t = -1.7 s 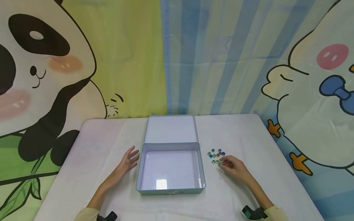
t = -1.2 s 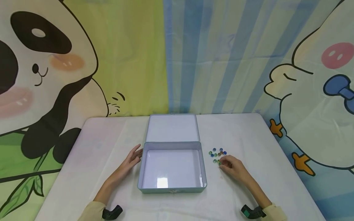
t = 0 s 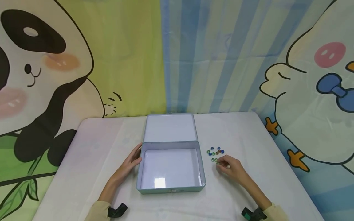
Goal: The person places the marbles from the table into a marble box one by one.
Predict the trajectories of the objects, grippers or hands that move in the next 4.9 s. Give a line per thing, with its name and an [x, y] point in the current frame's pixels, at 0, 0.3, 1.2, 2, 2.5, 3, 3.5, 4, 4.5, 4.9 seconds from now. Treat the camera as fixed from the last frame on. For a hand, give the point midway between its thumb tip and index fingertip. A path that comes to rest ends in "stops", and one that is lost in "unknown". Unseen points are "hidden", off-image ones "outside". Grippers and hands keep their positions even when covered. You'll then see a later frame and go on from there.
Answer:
green glass marble: [217, 163] [214, 164] [187, 181] [150, 166] [149, 167] [148, 168] stops
right hand: [217, 166] [214, 166] [186, 185] [150, 168] [147, 172] [146, 172] [162, 166] [191, 196] [200, 199] [201, 203]

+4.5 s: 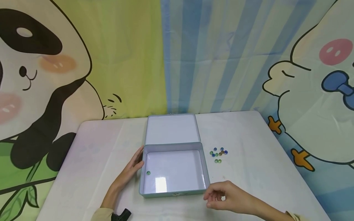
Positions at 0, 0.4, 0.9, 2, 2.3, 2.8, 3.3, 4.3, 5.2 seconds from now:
dark blue glass marble: [226, 152] [226, 152] [226, 152] [226, 152] [227, 152] [225, 151] [212, 161] [186, 185] [151, 161]
right hand: [206, 204] [207, 208] [213, 196] [225, 154] [226, 154] [224, 153] [212, 165] [185, 189] [150, 164]

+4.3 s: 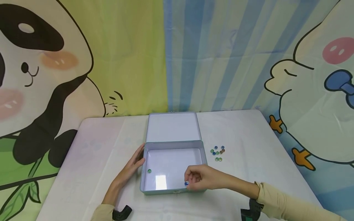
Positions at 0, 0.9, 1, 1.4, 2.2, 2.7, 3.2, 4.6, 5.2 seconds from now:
dark blue glass marble: [186, 183] [152, 159] [151, 159] [151, 159] [156, 181] stops
right hand: [186, 187] [150, 162] [150, 162] [150, 162] [184, 187] [208, 198] [222, 163] [222, 153] [224, 151]

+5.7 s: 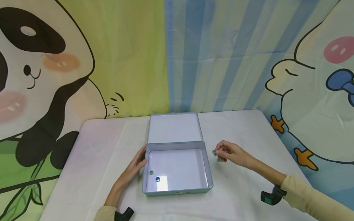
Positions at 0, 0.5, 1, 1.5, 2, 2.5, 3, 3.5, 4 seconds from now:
red glass marble: [216, 152] [205, 169] [191, 177] [182, 171] [169, 160] [167, 161] [165, 163] [162, 164] [162, 164]
right hand: [216, 154] [206, 172] [191, 179] [183, 172] [168, 162] [161, 166] [161, 165] [168, 163] [189, 177]

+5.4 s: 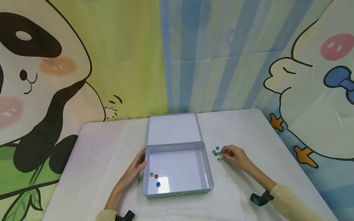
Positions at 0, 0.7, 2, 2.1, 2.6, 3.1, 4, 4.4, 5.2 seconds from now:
clear multicolored swirl marble: [222, 153] [221, 153] [208, 160] [206, 162] [196, 166] [176, 154] [156, 160] [156, 161] [152, 163]
right hand: [222, 155] [221, 154] [207, 164] [205, 165] [195, 168] [175, 157] [154, 164] [154, 164] [169, 173]

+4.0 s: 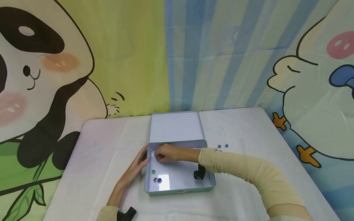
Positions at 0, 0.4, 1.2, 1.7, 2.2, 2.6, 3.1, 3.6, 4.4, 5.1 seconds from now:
green glass marble: [224, 158] [224, 158] [224, 158] [224, 158] [224, 158] [224, 158] [224, 158] [225, 156] [212, 171] [184, 158]
right hand: [156, 162] [156, 162] [172, 171] [209, 186] [221, 179] [225, 160] [223, 161] [224, 159] [210, 173] [182, 162]

